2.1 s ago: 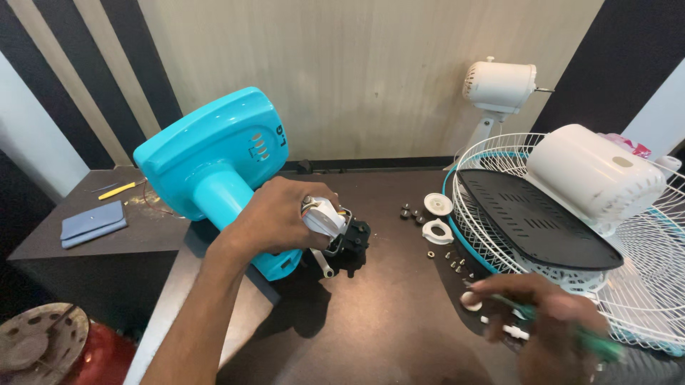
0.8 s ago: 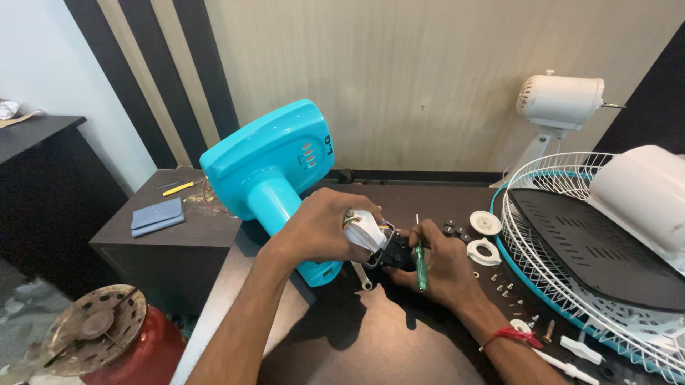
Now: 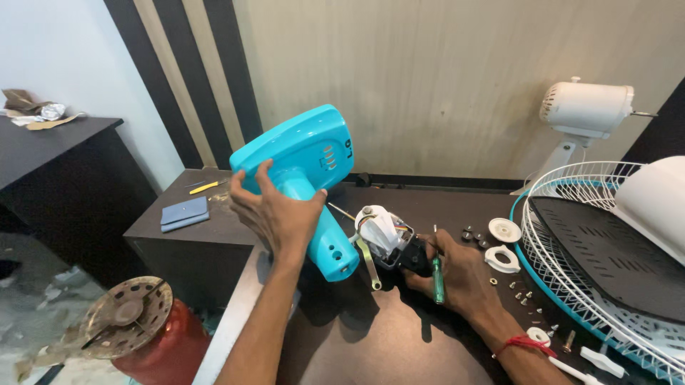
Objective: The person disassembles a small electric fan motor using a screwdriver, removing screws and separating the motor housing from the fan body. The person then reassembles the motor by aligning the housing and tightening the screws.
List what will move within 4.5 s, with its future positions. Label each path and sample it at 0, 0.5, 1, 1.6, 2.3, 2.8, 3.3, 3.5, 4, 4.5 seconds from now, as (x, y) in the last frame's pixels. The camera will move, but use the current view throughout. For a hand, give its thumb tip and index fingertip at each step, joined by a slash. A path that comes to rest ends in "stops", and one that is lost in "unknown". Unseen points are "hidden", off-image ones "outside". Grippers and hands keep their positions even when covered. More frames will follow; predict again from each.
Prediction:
turquoise fan base with stand: (298, 180) (308, 189) (320, 193) stops
fan motor with white bracket: (391, 242) (386, 253) (374, 262) (381, 259) (389, 260) (387, 257) stops
green screwdriver: (437, 269) (439, 281) (428, 289) (439, 282) (449, 263) (528, 234) (463, 246) (453, 261) (444, 268) (443, 266)
left hand: (320, 194)/(273, 163) (319, 211)/(273, 155) (328, 223)/(287, 158) (372, 279)/(390, 215) (387, 295)/(400, 237) (386, 289)/(394, 234) stops
right hand: (411, 276)/(436, 258) (417, 283)/(427, 248) (413, 289)/(427, 273) (416, 289)/(433, 264) (414, 283)/(445, 251) (530, 223)/(508, 217) (456, 249)/(456, 238) (440, 260)/(448, 259) (433, 271)/(447, 271) (433, 274)/(440, 272)

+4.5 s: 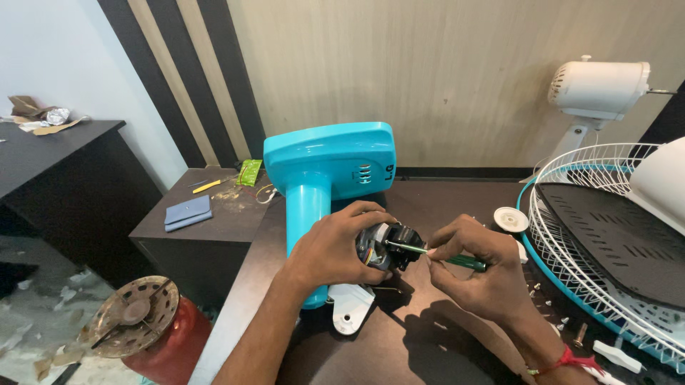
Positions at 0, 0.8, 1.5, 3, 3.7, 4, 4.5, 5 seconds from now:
left hand: (384, 281)/(392, 223) (390, 259)/(386, 211) (384, 278)/(388, 212) (381, 284)/(390, 216) stops
right hand: (432, 264)/(438, 262) (447, 237)/(461, 280) (441, 248)/(457, 283) (434, 250)/(444, 286) (428, 270)/(427, 252) (431, 255)/(425, 237) (428, 256)/(433, 254) (429, 253)/(448, 276)

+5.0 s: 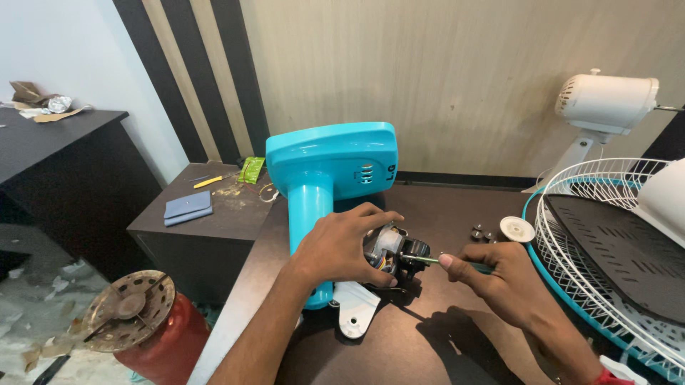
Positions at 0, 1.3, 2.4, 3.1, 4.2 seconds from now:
left hand: (386, 288)/(399, 220) (402, 281)/(399, 220) stops
right hand: (439, 260)/(456, 284) (445, 258)/(454, 280) (443, 266)/(445, 261) (441, 261)/(448, 269) (447, 260)/(439, 252)

